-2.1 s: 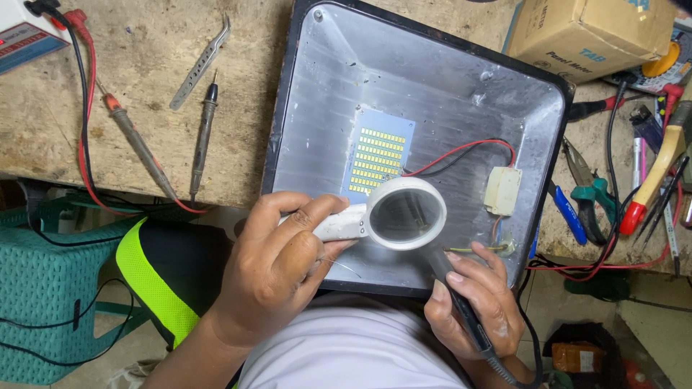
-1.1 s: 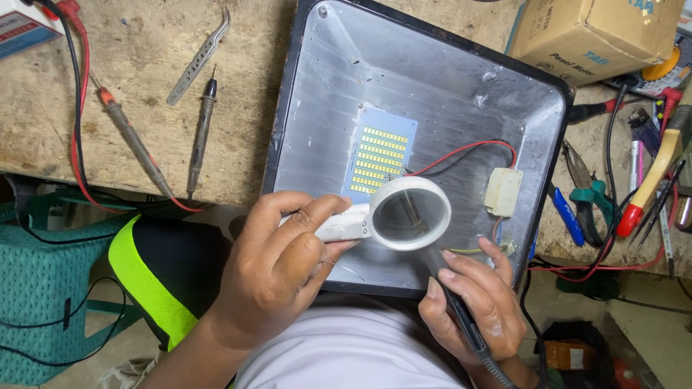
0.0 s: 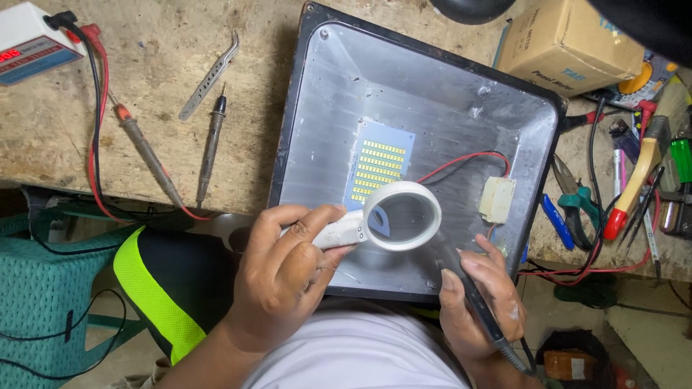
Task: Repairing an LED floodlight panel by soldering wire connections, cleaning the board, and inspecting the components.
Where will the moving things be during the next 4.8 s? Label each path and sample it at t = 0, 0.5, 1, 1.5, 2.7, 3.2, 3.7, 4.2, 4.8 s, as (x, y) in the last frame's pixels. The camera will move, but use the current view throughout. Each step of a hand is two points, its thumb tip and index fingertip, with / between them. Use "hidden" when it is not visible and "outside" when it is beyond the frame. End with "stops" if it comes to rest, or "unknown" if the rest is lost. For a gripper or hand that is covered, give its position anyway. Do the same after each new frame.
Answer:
black soldering iron: (469, 290) (448, 297) (445, 297) stops
left hand: (346, 243)/(319, 249) (344, 249)/(316, 258) (342, 251)/(315, 261) (344, 249)/(314, 260) (344, 250)/(316, 258) (341, 249)/(311, 265) (342, 249)/(315, 257) stops
right hand: (449, 276)/(467, 266) (432, 282)/(439, 273) (429, 283)/(435, 273) (428, 281)/(435, 272) (426, 281)/(434, 271) (430, 287)/(436, 277) (429, 284)/(436, 275) stops

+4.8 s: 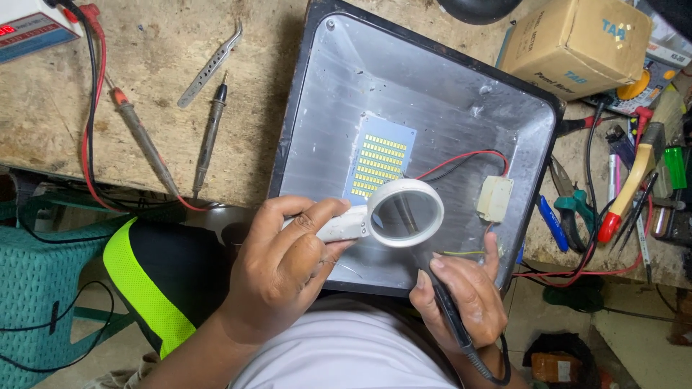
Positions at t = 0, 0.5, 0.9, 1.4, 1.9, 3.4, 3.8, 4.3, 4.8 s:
black soldering iron: (441, 292) (441, 294) (444, 292) (444, 294) (443, 294) (441, 294) (441, 294) (443, 293) (543, 195)
right hand: (426, 277)/(431, 268) (424, 277)/(430, 267) (428, 275)/(433, 270) (428, 282)/(434, 270) (427, 284)/(436, 274) (428, 283)/(433, 272) (426, 279)/(430, 271) (430, 278)/(434, 271) (542, 192)/(528, 182)

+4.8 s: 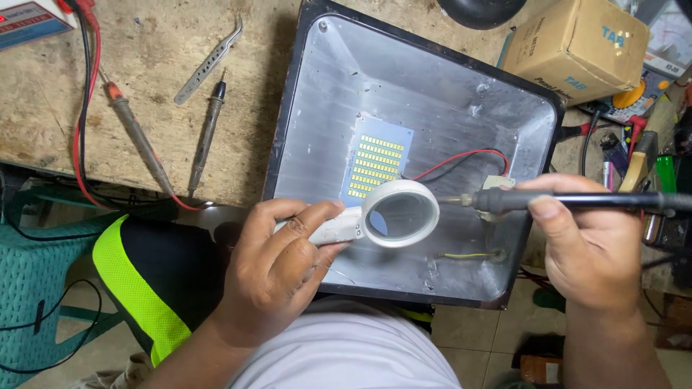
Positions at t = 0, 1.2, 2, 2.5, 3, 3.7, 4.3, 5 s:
white magnifying glass: (361, 221) (364, 221) (365, 222) (207, 159) (227, 154) stops
black soldering iron: (541, 201) (505, 150) (503, 148) (508, 148) (515, 177) (505, 209) (503, 214) (483, 229)
left hand: (340, 241)/(309, 256) (344, 239)/(320, 243) (346, 240)/(317, 249) (210, 178)/(182, 159) (237, 244)/(240, 250) (349, 205)/(367, 197) (346, 206)/(364, 215) (343, 211)/(365, 215)
right hand: (540, 198)/(526, 188) (478, 148)/(469, 160) (476, 146)/(470, 157) (475, 149)/(470, 159) (480, 175)/(474, 182) (484, 196)/(473, 206) (476, 200)/(474, 206) (450, 220)/(469, 210)

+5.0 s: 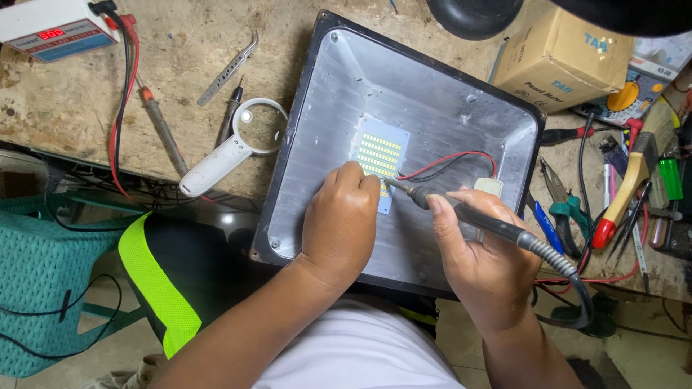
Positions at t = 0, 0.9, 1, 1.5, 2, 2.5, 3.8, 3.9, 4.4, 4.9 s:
white magnifying glass: (237, 148) (239, 150) (239, 150) (215, 132) (271, 139) stops
black soldering iron: (467, 213) (460, 228) (460, 227) (470, 215) (470, 216) (469, 218) (476, 219) (477, 216) stops
curved metal tweezers: (228, 70) (228, 70) (228, 70) (228, 70) (228, 70) (239, 65) (362, 174) (362, 175) (369, 176) (352, 170)
left hand: (343, 205)/(363, 207) (238, 174)/(215, 151) (240, 177)/(215, 150) (225, 150)/(191, 137) (227, 143)/(213, 128) (243, 69)/(233, 66) (341, 178)/(351, 175) (339, 177)/(351, 179) (346, 172)/(350, 189) (345, 171)/(332, 167)
right hand: (437, 205)/(455, 196) (431, 220)/(449, 208) (432, 219)/(450, 206) (448, 207)/(458, 201) (449, 209)/(458, 201) (445, 211)/(456, 201) (458, 211)/(464, 203) (458, 207)/(465, 202) stops

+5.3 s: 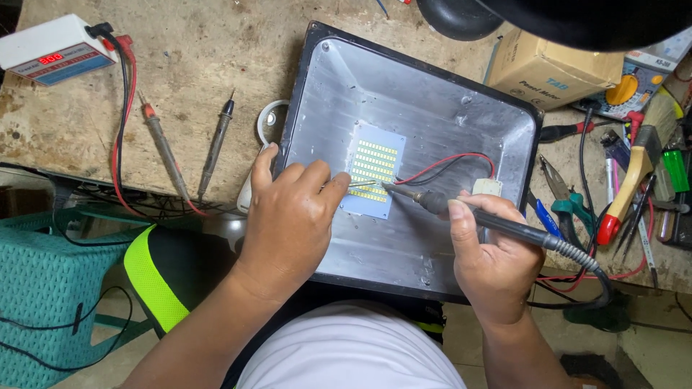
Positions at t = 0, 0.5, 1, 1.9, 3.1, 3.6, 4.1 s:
black soldering iron: (476, 215) (474, 217) (472, 220) (487, 219) outside (592, 254) (498, 229)
curved metal tweezers: (353, 184) (357, 187) (356, 186) (236, 121) (218, 103) (223, 105) (233, 107)
left hand: (316, 189)/(339, 186) (330, 183)/(346, 183) (330, 183)/(349, 179) (222, 135)/(225, 119) (205, 116)/(196, 117) (219, 111)/(213, 103) (240, 122)/(225, 108)
right hand: (458, 208)/(465, 203) (457, 211)/(461, 205) (454, 212)/(459, 206) (478, 212)/(482, 207) outside (589, 258)/(598, 245) (487, 235)/(504, 220)

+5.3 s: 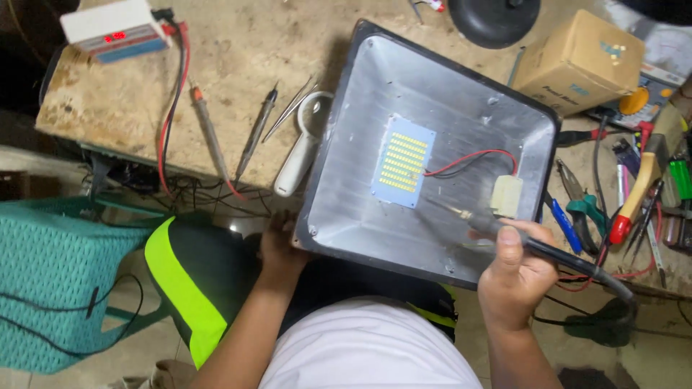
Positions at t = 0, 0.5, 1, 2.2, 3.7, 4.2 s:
black soldering iron: (519, 239) (514, 221) (509, 210) stops
left hand: (283, 208)/(284, 219) (332, 234)/(343, 221) (394, 171)/(399, 172) (381, 175)/(411, 137) (399, 175)/(413, 142) (368, 133)/(374, 111)
right hand: (512, 231)/(507, 227) (506, 213)/(504, 212) (492, 200)/(488, 200) stops

